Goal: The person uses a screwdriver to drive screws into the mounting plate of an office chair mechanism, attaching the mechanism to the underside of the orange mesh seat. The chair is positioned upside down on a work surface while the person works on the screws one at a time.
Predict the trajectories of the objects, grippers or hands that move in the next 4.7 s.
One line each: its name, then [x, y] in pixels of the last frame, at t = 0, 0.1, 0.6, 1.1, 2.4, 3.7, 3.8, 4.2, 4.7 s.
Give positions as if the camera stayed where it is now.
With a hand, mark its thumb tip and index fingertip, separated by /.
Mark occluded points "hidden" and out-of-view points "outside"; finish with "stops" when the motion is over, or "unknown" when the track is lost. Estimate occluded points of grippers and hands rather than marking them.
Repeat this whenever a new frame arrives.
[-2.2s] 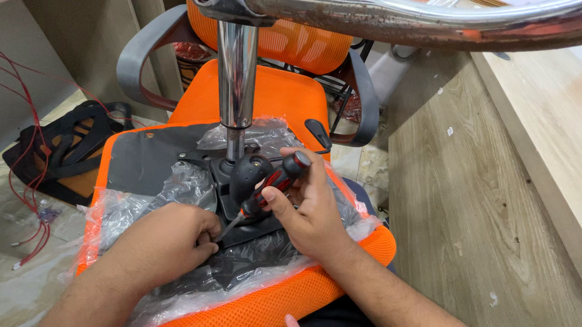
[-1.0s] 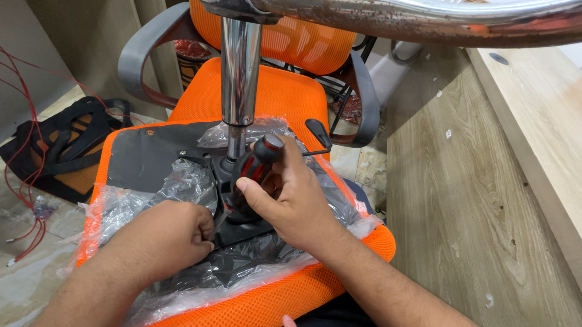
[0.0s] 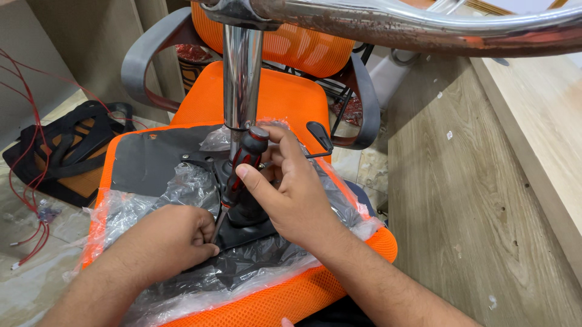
red and black screwdriver: [241, 169] [240, 168] [236, 169] [239, 169] [252, 166] [266, 175] [267, 176] [271, 181] [279, 192]
left hand: [217, 255]/[202, 245] [217, 254]/[200, 246] [219, 257]/[199, 249] [220, 255]/[200, 248] [220, 256]/[214, 246] [222, 256]/[218, 248] [221, 254]/[219, 245] [219, 254]/[218, 243] [221, 257]/[223, 246]
right hand: [242, 171]/[252, 132] [243, 169]/[252, 131] [239, 168]/[243, 128] [235, 168]/[241, 140] [255, 163]/[260, 119] [263, 175]/[288, 130] [266, 173]/[290, 130] [275, 178]/[301, 136] [283, 190]/[317, 148]

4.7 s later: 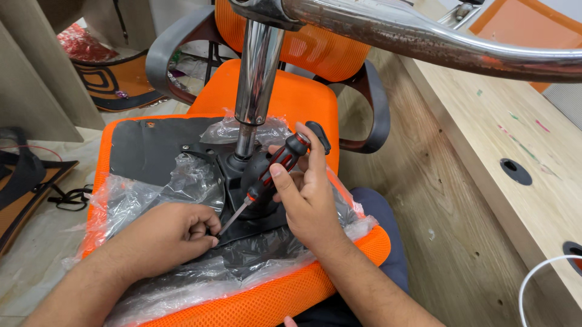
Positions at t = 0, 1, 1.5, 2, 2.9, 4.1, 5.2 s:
red and black screwdriver: [272, 173] [263, 169] [260, 164] [256, 161] [253, 156] stops
small metal screw: [218, 236] [218, 237] [223, 239] [233, 246] [209, 234] [216, 236] [219, 237]
left hand: [217, 245]/[215, 235] [216, 246]/[213, 237] [220, 251]/[217, 240] [230, 261]/[214, 260] [209, 246]/[209, 234] [214, 247]/[214, 235] [215, 251]/[213, 234]
right hand: [278, 170]/[299, 129] [260, 162]/[262, 144] [258, 156]/[252, 166] [254, 142]/[249, 165] [247, 151]/[254, 161] [249, 160]/[268, 114] [252, 159]/[268, 111]

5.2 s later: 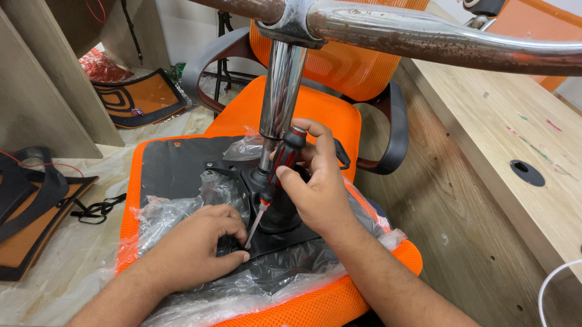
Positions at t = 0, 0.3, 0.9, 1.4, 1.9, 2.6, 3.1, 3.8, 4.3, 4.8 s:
red and black screwdriver: [279, 169] [275, 171] [281, 177] [288, 179] [291, 184] [290, 178] [288, 177] [289, 177] [288, 176] [281, 174]
right hand: [281, 170]/[295, 123] [272, 171]/[287, 121] [286, 171]/[293, 126] [297, 173]/[308, 136] [289, 175]/[313, 135] [293, 171]/[313, 137] [293, 169]/[303, 141] [291, 170]/[301, 137] [289, 176]/[309, 135] [279, 172]/[298, 130]

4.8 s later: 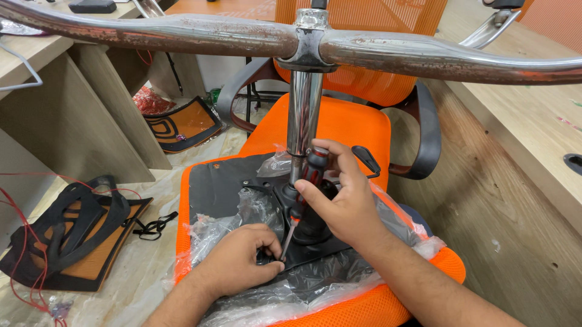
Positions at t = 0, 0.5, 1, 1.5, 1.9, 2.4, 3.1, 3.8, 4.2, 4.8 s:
red and black screwdriver: [306, 188] [305, 186] [310, 187] [312, 190] [312, 187] [306, 185] [311, 189] [294, 184] [309, 194] [300, 186]
left hand: [279, 270]/[273, 260] [278, 270]/[275, 260] [280, 270]/[278, 258] [281, 270]/[278, 256] [282, 271]/[270, 262] [283, 267]/[275, 260] [290, 247]/[294, 248] [292, 251]/[278, 244] stops
right hand: [304, 186]/[318, 146] [295, 186]/[317, 143] [311, 189]/[320, 142] [317, 185]/[328, 151] [300, 188]/[324, 143] [301, 185]/[325, 141] [315, 177]/[331, 135] [291, 199]/[307, 150] [294, 199]/[311, 145] [291, 200]/[313, 141]

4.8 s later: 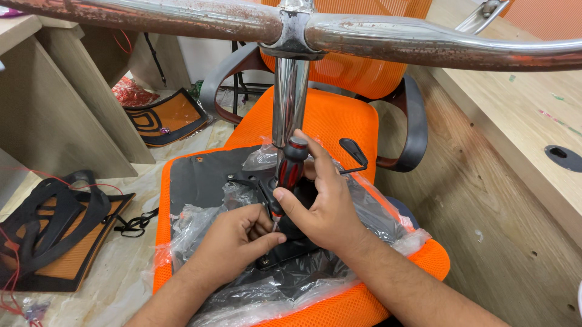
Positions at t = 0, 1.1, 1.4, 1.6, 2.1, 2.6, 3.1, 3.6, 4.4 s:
red and black screwdriver: [286, 179] [291, 177] [288, 177] [294, 178] [284, 177] [296, 178] [297, 176] [297, 177] [302, 180]
small metal screw: [265, 262] [265, 262] [265, 262] [265, 262] [267, 258] [270, 254] stops
left hand: [280, 240]/[267, 237] [280, 240]/[268, 237] [280, 240]/[266, 237] [280, 243]/[268, 240] [280, 249]/[267, 246] [274, 266]/[265, 248] [262, 264]/[267, 249] [264, 264]/[266, 250] [271, 262]/[262, 251]
right hand: [277, 193]/[300, 132] [277, 189]/[306, 129] [278, 189]/[307, 144] [292, 185]/[302, 146] [293, 162]/[278, 143] [305, 152]/[304, 142] [301, 163]/[303, 143] [299, 167]/[310, 143] [298, 168]/[313, 143]

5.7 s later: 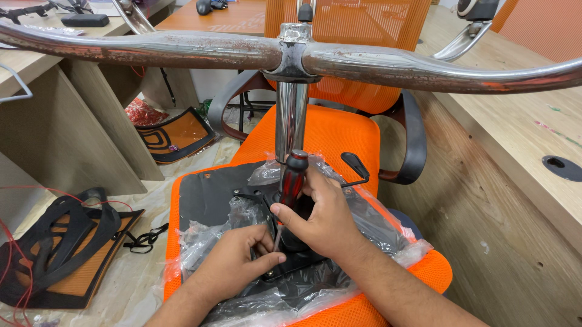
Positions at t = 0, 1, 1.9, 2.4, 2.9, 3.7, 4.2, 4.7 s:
red and black screwdriver: [289, 191] [291, 191] [295, 193] [300, 196] [303, 196] [293, 196] [310, 196] [296, 196]
left hand: [281, 260]/[270, 257] [282, 260]/[270, 257] [278, 267]/[270, 263] [271, 280]/[269, 262] [271, 279]/[268, 263] [272, 279]/[252, 266] [270, 279]/[249, 267] [271, 278]/[248, 269]
right hand: [274, 208]/[288, 164] [274, 211]/[291, 156] [291, 203]/[291, 159] [287, 199]/[299, 164] [302, 203]/[301, 162] [282, 201]/[295, 168] [296, 195]/[311, 168] [276, 206]/[293, 186]

